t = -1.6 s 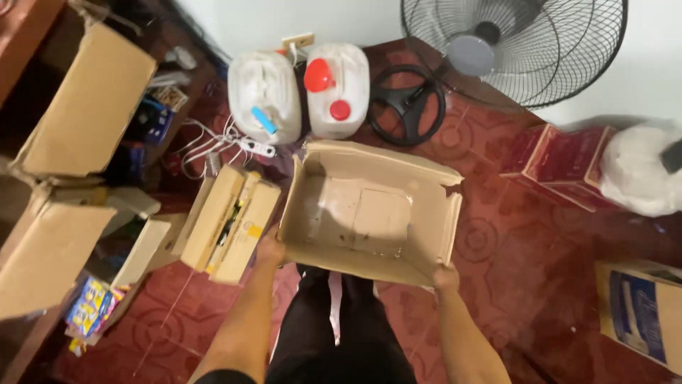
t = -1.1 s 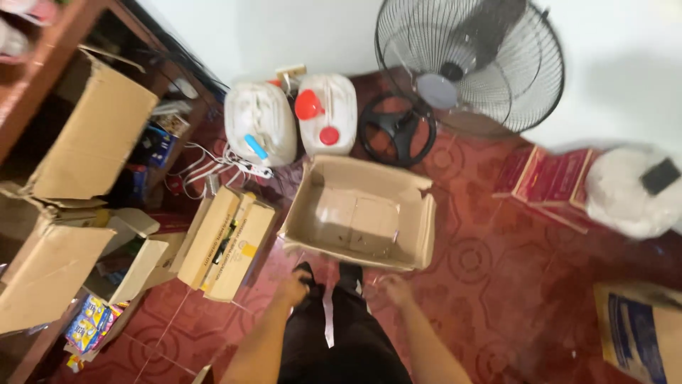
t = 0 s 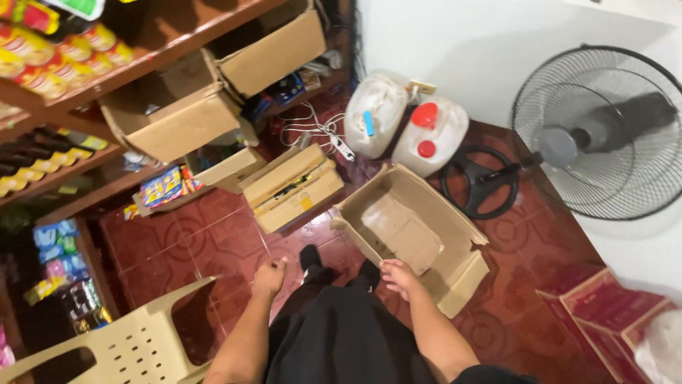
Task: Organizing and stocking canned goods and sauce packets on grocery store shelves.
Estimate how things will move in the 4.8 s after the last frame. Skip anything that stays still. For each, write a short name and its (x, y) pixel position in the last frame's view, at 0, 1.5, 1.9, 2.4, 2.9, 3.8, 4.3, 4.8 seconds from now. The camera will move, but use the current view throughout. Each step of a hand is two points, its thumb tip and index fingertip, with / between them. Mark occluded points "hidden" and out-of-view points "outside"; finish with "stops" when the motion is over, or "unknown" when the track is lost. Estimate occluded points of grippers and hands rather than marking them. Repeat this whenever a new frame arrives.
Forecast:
cardboard box of canned goods: (292, 189) (292, 189) (292, 189) (292, 189) (294, 202) (305, 215) (310, 212) (311, 209)
left hand: (285, 258)/(275, 264) (195, 267)/(192, 280) (222, 267)/(224, 266) (256, 243)/(257, 241) (288, 233)/(286, 229) (297, 211)/(292, 185) (302, 201)/(293, 182) (294, 191)/(298, 187)
right hand: (380, 264)/(381, 262) (266, 246)/(263, 248) (282, 242)/(278, 244) (297, 236)/(298, 236) (306, 209)/(310, 201) (329, 208)/(343, 201) (323, 219)/(344, 214) (330, 223)/(345, 214)

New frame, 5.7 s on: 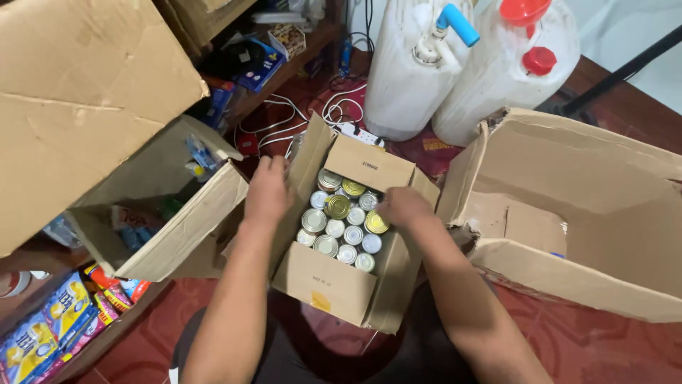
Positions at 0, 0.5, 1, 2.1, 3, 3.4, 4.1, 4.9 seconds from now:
cardboard box of canned goods: (346, 224) (333, 224) (336, 231) (328, 229) (325, 241) stops
small yellow and blue Reno can: (337, 206) (337, 206) (337, 206) (337, 206) (332, 200) (331, 195) (325, 199) (313, 202)
small yellow and blue Reno can: (353, 187) (353, 187) (353, 187) (353, 187) (343, 184) (354, 180) (328, 186) (314, 187)
left hand: (291, 188)/(286, 165) (282, 187)/(285, 167) (309, 230)/(282, 204) (285, 211)/(284, 198) (330, 217)/(322, 187) (332, 212)/(328, 185) (321, 187)/(329, 175) (303, 178)/(340, 182)
right hand: (378, 208)/(388, 205) (358, 197)/(368, 174) (376, 187)/(392, 160) (369, 182)/(393, 154) (344, 201)/(349, 179) (348, 192)/(359, 165) (359, 177)/(350, 154) (349, 178)/(339, 158)

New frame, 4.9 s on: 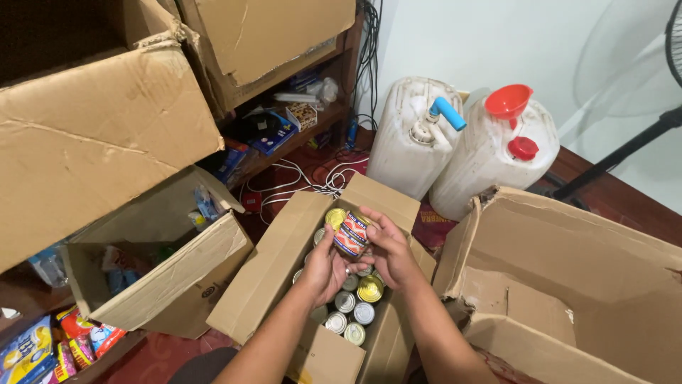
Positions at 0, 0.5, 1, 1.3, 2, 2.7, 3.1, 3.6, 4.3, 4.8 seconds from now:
small yellow and blue Reno can: (347, 243) (348, 236) (344, 229) (353, 230) (354, 239) (352, 237) (358, 243) (352, 248) (366, 261) (355, 251)
small yellow and blue Reno can: (355, 227) (355, 221) (351, 216) (363, 217) (356, 220) (353, 220) (358, 226) (352, 232) (368, 245) (358, 237)
small yellow and blue Reno can: (370, 289) (370, 289) (370, 289) (370, 289) (370, 289) (370, 289) (368, 280) (406, 207) (375, 226) (364, 223)
left hand: (327, 225)/(361, 232) (327, 223)/(345, 223) (353, 236)/(336, 212) (369, 246)/(345, 212) (345, 230)/(350, 215) (346, 228)/(342, 207) (354, 237)/(351, 220) (349, 244)/(345, 225) (362, 250)/(358, 225) (354, 249)/(346, 217)
right hand: (371, 228)/(362, 210) (367, 227)/(361, 208) (368, 231)/(368, 199) (370, 226)/(369, 206) (368, 231)/(364, 204) (374, 271)/(373, 252) (371, 297)/(360, 268) (413, 220)/(406, 197) (373, 233)/(371, 213) (359, 235)/(363, 212)

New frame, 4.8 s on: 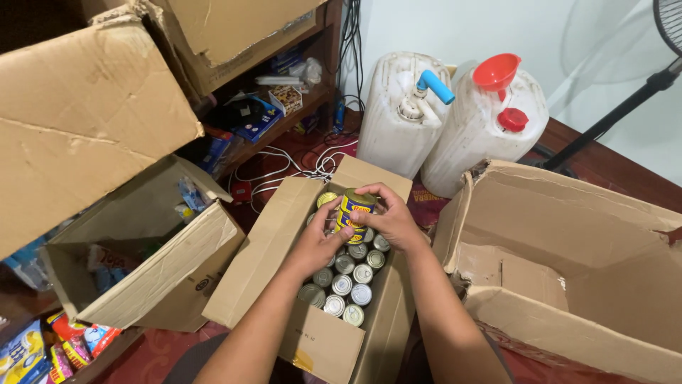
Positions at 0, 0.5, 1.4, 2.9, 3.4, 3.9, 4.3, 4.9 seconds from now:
small yellow and blue Reno can: (351, 233) (327, 232) (9, 35) outside stops
small yellow and blue Reno can: (354, 219) (328, 218) (5, 0) outside stops
small yellow and blue Reno can: (358, 204) (322, 201) outside outside stops
left hand: (351, 231)/(342, 199) (327, 229)/(312, 198) (19, 20)/outside outside outside outside outside (61, 84)/(65, 86)
right hand: (353, 216)/(358, 193) (340, 219)/(339, 201) outside outside outside outside/(8, 18) (112, 85)/(120, 94) (191, 112)/(192, 116)

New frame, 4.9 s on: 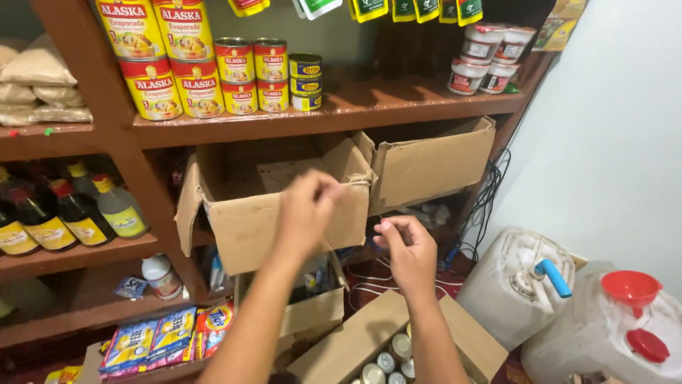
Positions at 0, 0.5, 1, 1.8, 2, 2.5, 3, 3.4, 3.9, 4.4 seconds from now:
left hand: (335, 190)/(335, 190) (389, 181)/(395, 174) unknown
right hand: (387, 223)/(384, 225) (417, 187)/(412, 188) outside unknown

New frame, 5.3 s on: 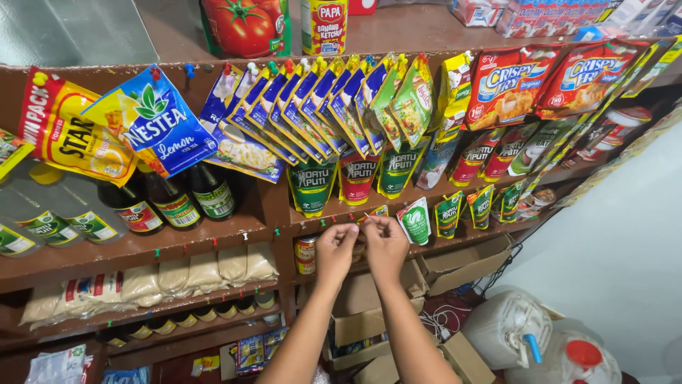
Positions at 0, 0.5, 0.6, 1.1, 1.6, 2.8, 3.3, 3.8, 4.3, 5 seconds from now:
left hand: (355, 229)/(356, 228) (349, 220)/(350, 216) (348, 219)/(348, 215) (346, 217)/(346, 215) (347, 220)/(347, 217) (343, 225)/(345, 223) (360, 260)/(352, 256) (481, 317)/(486, 310) (474, 325)/(479, 344) outside
right hand: (369, 220)/(370, 219) (362, 217)/(365, 214) (360, 216)/(364, 214) (356, 215)/(360, 213) (355, 217)/(360, 216) (352, 217)/(355, 215) (428, 279)/(399, 274) (507, 317)/(485, 287) (500, 346)/(480, 343) outside

